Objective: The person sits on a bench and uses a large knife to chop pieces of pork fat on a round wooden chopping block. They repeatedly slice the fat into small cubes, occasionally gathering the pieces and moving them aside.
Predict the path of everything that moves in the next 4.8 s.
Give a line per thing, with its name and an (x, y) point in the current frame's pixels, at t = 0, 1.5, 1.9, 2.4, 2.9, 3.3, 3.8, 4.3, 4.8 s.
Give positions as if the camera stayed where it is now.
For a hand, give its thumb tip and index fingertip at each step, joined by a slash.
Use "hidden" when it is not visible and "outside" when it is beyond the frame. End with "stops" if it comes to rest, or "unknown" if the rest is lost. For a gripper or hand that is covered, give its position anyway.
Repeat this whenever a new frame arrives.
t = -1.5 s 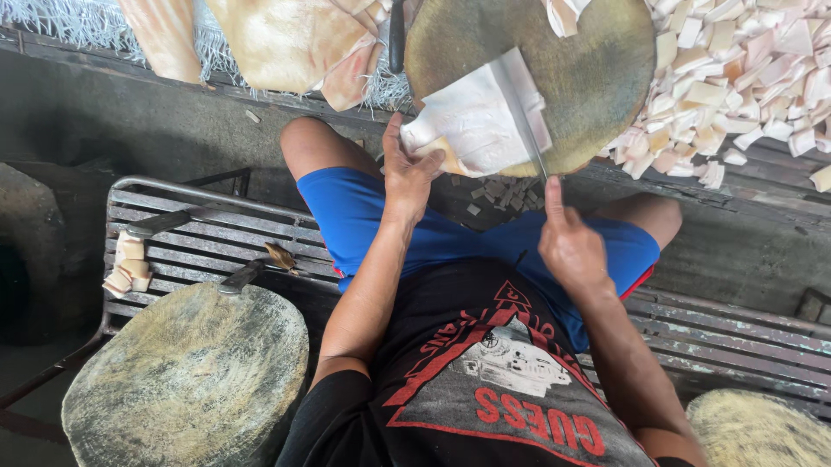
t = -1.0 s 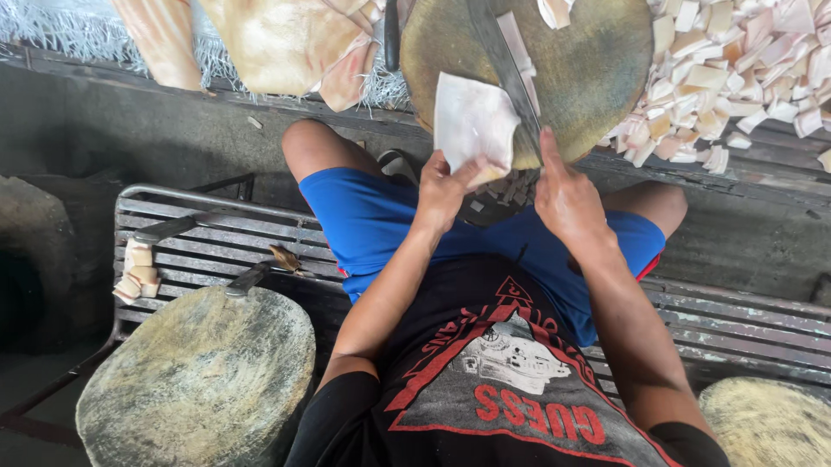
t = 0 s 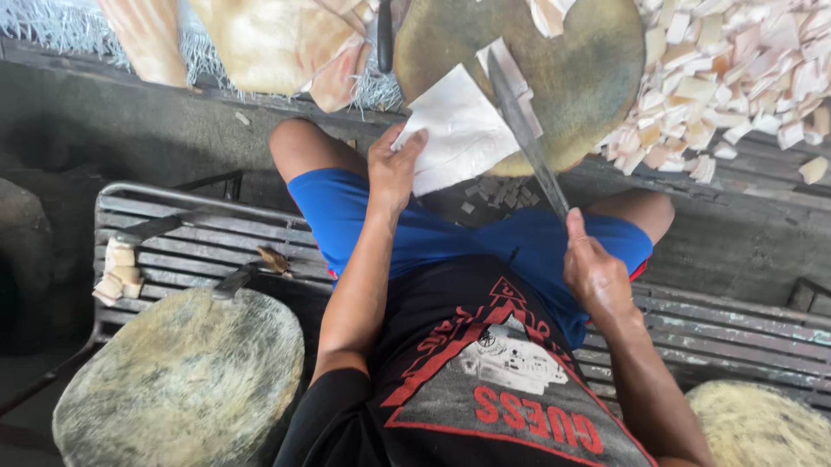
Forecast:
large knife: (528, 140) (525, 109) (738, 197) (534, 114) (513, 110) (503, 114) (550, 92) (497, 108) (570, 115)
square slab of pork fat: (457, 130) (490, 121) (495, 118) (493, 117) (494, 115) (497, 116) (491, 106) stops
left hand: (424, 134)/(424, 123) (462, 136)/(438, 103) (462, 135)/(441, 102) (470, 128)/(448, 96) (459, 147)/(429, 105) (462, 145)/(430, 102) (460, 135)/(437, 100) (456, 140)/(441, 107) (451, 140)/(435, 115)
right hand: (573, 245)/(576, 205) (554, 219)/(563, 175) (610, 227)/(649, 208) (558, 225)/(569, 179) (547, 217)/(560, 175) (537, 220)/(546, 177) (562, 197)/(576, 152) (536, 212)/(547, 168) (555, 232)/(571, 193)

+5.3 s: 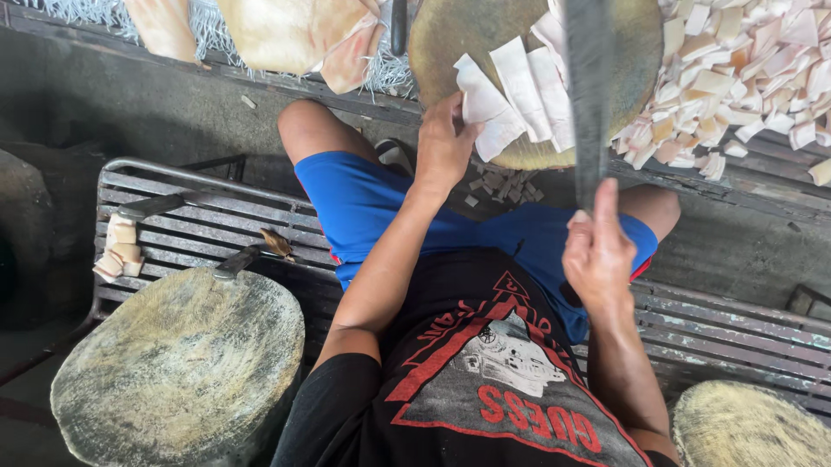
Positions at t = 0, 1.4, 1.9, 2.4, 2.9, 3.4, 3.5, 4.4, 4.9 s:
large knife: (590, 110) (526, 85) (628, 125) (636, 116) (640, 114) (649, 113) (661, 110) (644, 120) (637, 128)
square slab of pork fat: (509, 104) (518, 110) (550, 115) (528, 87) outside hidden hidden hidden hidden
pork fat strip: hidden hidden hidden hidden hidden outside (640, 59) (605, 122) (591, 125)
left hand: (476, 125)/(456, 94) (499, 133)/(504, 85) (506, 132)/(599, 65) (519, 73)/(563, 38) outside (567, 22)/outside (577, 77)/(630, 48) (563, 139)/(600, 102) (565, 144)/(596, 104)
right hand: (586, 220)/(616, 182) (549, 151)/(564, 96) (597, 200)/(631, 165) (597, 197)/(629, 163) (605, 194)/(635, 161) (609, 200)/(651, 162) (615, 207)/(660, 168) (639, 238)/(673, 197) (629, 243)/(659, 199)

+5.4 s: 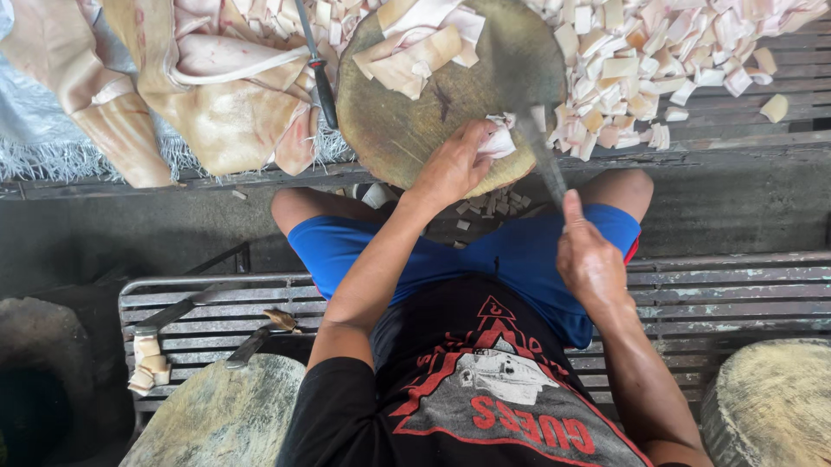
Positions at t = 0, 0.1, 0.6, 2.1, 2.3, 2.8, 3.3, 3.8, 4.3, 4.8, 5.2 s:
large knife: (535, 136) (572, 112) (548, 129) (560, 104) (555, 106) (569, 111) (574, 116) (586, 117) (554, 128) (500, 158) (494, 153)
pork fat strip: hidden hidden (425, 54) (418, 66) (424, 67) (504, 144) (492, 151) (490, 151) (486, 153) (479, 155) (472, 159)
left hand: (488, 162)/(491, 128) (491, 165)/(490, 131) (467, 175)/(471, 160) (400, 85)/(401, 66) (434, 85)/(438, 63) (457, 178)/(476, 161) (447, 185)/(459, 170) (447, 185)/(457, 171) stops
right hand: (569, 237)/(576, 190) (585, 233)/(604, 195) (574, 237)/(587, 199) (592, 203)/(599, 162) (587, 206)/(595, 165) (594, 226)/(611, 190) (592, 235)/(610, 197) (580, 234)/(599, 201) (567, 238)/(580, 206) (554, 257)/(552, 217) (548, 257)/(545, 219)

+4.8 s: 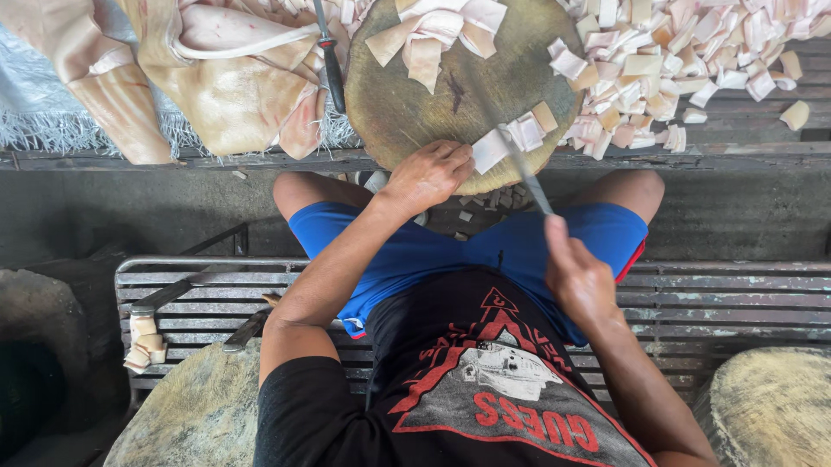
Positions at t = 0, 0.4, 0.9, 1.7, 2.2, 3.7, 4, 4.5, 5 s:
large knife: (514, 153) (509, 148) (495, 172) (562, 106) (570, 125) (556, 123) (506, 147) (506, 159) (538, 140)
pork fat strip: (392, 40) (392, 40) (396, 42) (412, 23) (508, 143) (488, 153) (485, 153) (477, 158) hidden
left hand: (457, 175)/(466, 163) (456, 174)/(465, 161) (398, 70)/(392, 39) (390, 31)/(400, 2) (492, 164)/(492, 134) (476, 160)/(470, 145) (475, 159)/(467, 147) (466, 161)/(454, 154) (432, 60)/(417, 18)
right hand: (562, 258)/(563, 218) (556, 258)/(557, 220) (559, 257)/(556, 217) (589, 211)/(601, 170) (590, 231)/(607, 191) (584, 245)/(598, 208) (561, 249)/(563, 208) (557, 261)/(559, 217) (581, 242)/(583, 200)

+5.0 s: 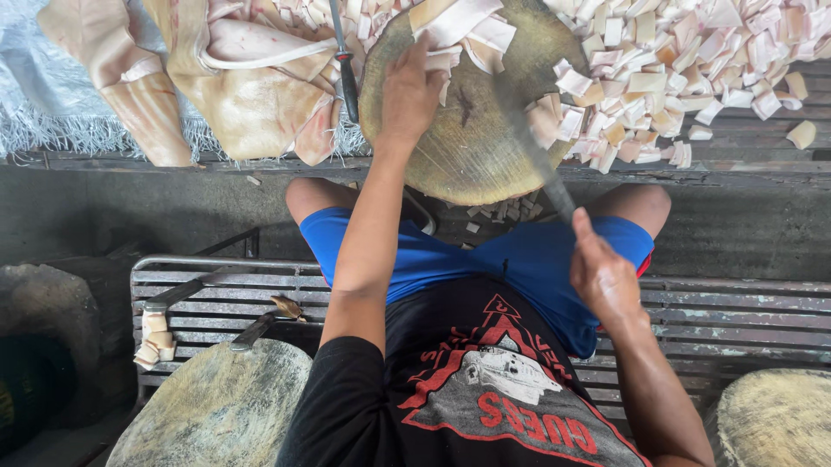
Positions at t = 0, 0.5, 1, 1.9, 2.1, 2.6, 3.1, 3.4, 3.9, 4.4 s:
large knife: (538, 153) (564, 126) (562, 129) (646, 137) (527, 151) (517, 150) (529, 150) (493, 161) (529, 173) (623, 133)
pork fat strip: (441, 78) (445, 70) (422, 131) (501, 150) (501, 152) (492, 159) (487, 160) (476, 162) hidden hidden
pork fat strip: hidden (449, 55) (415, 92) (405, 109) (405, 109) (405, 109) (405, 109) (405, 109) (431, 103) (497, 168)
left hand: (437, 76)/(423, 38) (456, 84)/(433, 52) (404, 90)/(397, 90) (474, 152)/(476, 145) (474, 153)/(476, 150) (476, 157)/(475, 153) (480, 156)/(472, 150) (447, 146)/(433, 125) (428, 128)/(417, 103) (477, 197)/(480, 157)
right hand: (579, 252)/(580, 211) (591, 228)/(603, 187) (590, 226)/(601, 185) (611, 250)/(641, 221) (571, 259)/(579, 217) (563, 259)/(568, 216) (567, 260)/(571, 217) (550, 265)/(550, 221) (570, 265)/(571, 224) (612, 249)/(628, 224)

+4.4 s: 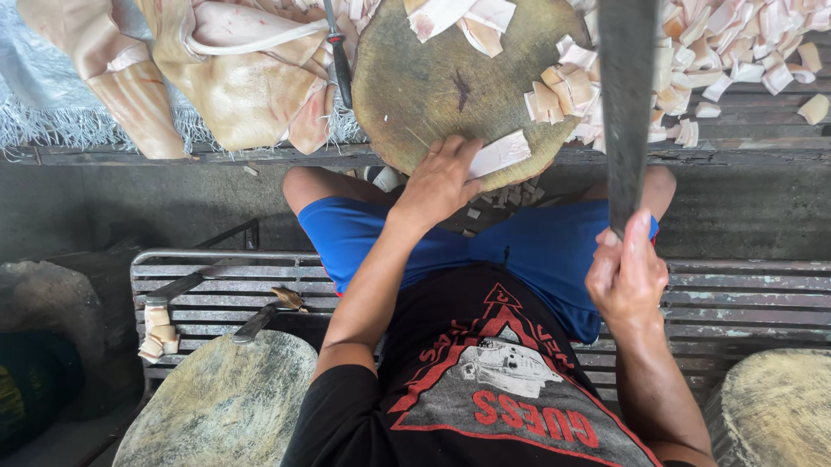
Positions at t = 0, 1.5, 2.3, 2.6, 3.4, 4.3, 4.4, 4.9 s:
large knife: (627, 117) (488, 157) (489, 183) (657, 22) (655, 77) (605, 122) (589, 131) (474, 125)
pork fat strip: (496, 156) (473, 164) hidden hidden hidden hidden hidden hidden
long bent pork fat strip: hidden hidden hidden hidden outside (492, 142) (489, 145) (451, 145)
left hand: (476, 187)/(479, 145) (444, 186)/(456, 172) (480, 211)/(477, 204) (491, 159)/(487, 149) (461, 29)/outside (477, 168)/(470, 135) (474, 177)/(469, 136) (434, 154)/(433, 135)
right hand: (615, 238)/(631, 212) (546, 253)/(546, 214) (565, 263)/(556, 226) (680, 122)/(689, 88) (631, 164)/(663, 118) (598, 227)/(625, 183) (589, 229)/(613, 186) (550, 217)/(538, 173)

